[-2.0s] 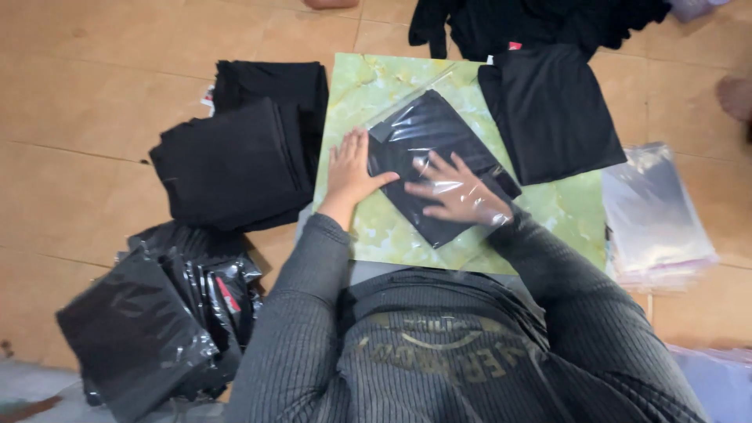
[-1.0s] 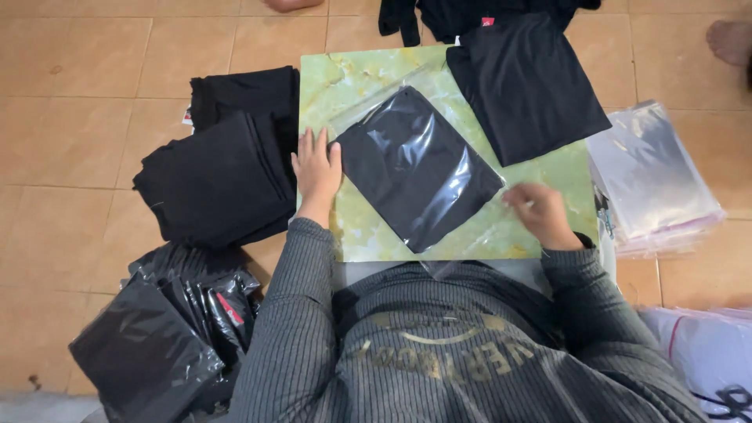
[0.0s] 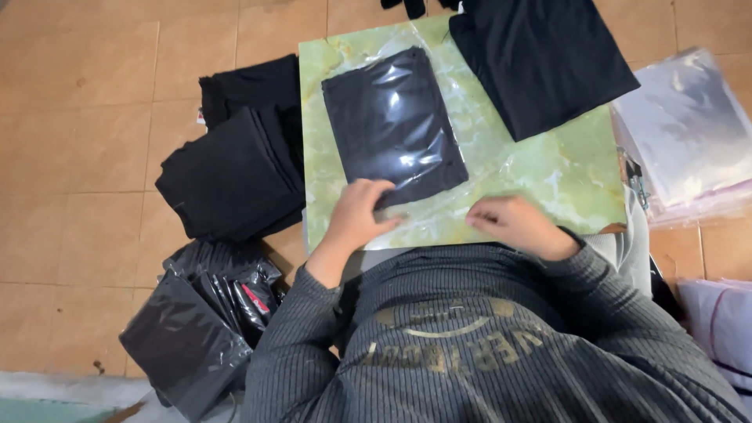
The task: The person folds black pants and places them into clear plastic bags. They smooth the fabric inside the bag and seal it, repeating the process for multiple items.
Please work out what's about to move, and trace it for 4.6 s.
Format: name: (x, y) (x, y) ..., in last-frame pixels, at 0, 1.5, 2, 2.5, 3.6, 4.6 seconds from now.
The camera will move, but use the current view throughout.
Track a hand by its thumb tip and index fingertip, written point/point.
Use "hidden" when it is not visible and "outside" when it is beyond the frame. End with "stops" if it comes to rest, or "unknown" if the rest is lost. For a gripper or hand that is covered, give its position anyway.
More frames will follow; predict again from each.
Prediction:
black pants in clear plastic bag: (394, 129) (418, 124) (392, 129) (395, 130) (401, 130) (390, 108)
left hand: (396, 215)/(383, 179) (436, 222)/(443, 194) (401, 230)/(397, 199) (404, 182)/(401, 184) (383, 205)/(374, 225) (373, 190)/(370, 198)
right hand: (470, 216)/(466, 214) (661, 160)/(727, 134) (463, 199)/(461, 198) (447, 207)/(439, 181) (557, 160)/(551, 155) (468, 159)/(473, 165)

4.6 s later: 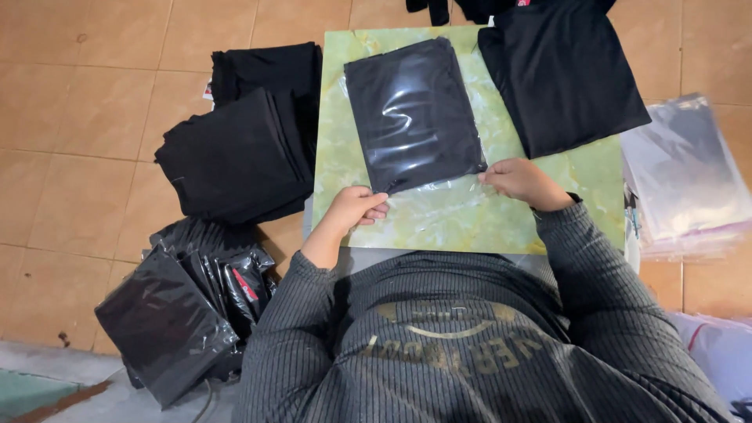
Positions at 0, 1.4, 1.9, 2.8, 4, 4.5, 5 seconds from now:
left hand: (387, 195)/(382, 202) (394, 195)/(391, 200) (396, 198)/(390, 205) (387, 199)/(374, 187) (365, 197)/(369, 176) (380, 205)/(380, 201) (378, 209)/(383, 204)
right hand: (483, 176)/(487, 182) (413, 218)/(418, 216) (448, 217)/(450, 218) (646, 268)/(649, 269) (705, 175)/(711, 165) (492, 175)/(493, 171) (486, 180)/(482, 182)

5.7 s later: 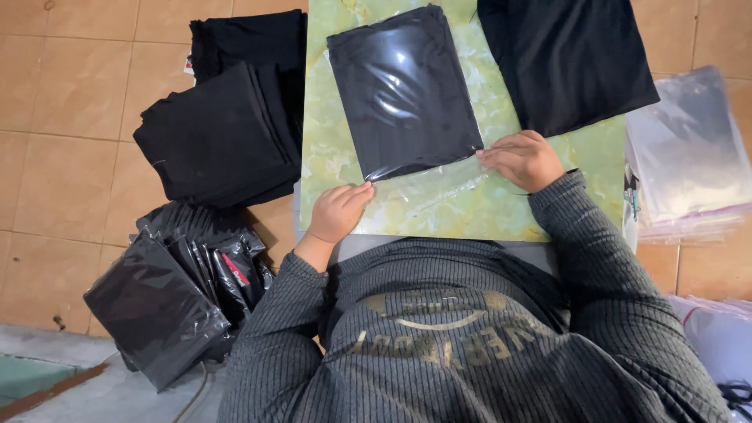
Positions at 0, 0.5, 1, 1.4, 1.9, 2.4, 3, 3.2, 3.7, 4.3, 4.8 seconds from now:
black pants in clear plastic bag: (404, 94) (406, 92) (412, 94) (412, 92) (409, 90) (412, 91) (412, 89) (409, 88) (419, 88) (447, 133) (450, 124)
left hand: (364, 195)/(376, 189) (366, 179)/(367, 182) (365, 174)/(367, 180) (366, 164)/(362, 173) (364, 159)/(359, 169) (367, 159)/(364, 130) (415, 184)/(391, 140) (416, 181)/(390, 138) (419, 193)/(408, 150) (387, 176)/(386, 168) (457, 217)/(465, 180)
right hand: (488, 160)/(483, 162) (483, 145)/(487, 143) (487, 143)/(488, 147) (483, 129)/(484, 138) (479, 125)/(486, 135) (478, 122)/(492, 118) (431, 164)/(444, 124) (458, 151)/(474, 120) (483, 118)/(493, 114) (419, 192)/(411, 170) (398, 138)/(390, 100)

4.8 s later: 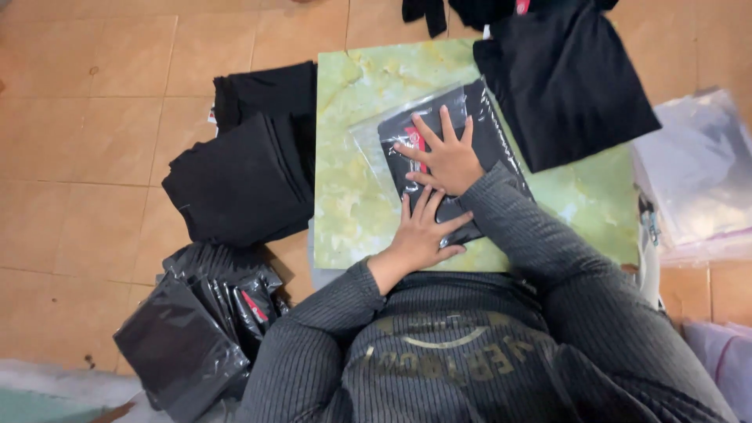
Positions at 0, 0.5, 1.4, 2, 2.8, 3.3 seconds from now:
black pants in clear plastic bag: (452, 162) (460, 158) (451, 162) (451, 146) (99, 256) (152, 337)
left hand: (466, 251)/(471, 215) (466, 249)/(475, 218) (468, 250)/(478, 218) (427, 209)/(439, 185) (116, 326)/(102, 323) (173, 331)/(127, 359)
right hand: (403, 177)/(394, 143) (416, 165)/(408, 138) (420, 172)/(421, 126) (503, 226)/(505, 211) (456, 224)/(456, 198) (453, 226)/(457, 202)

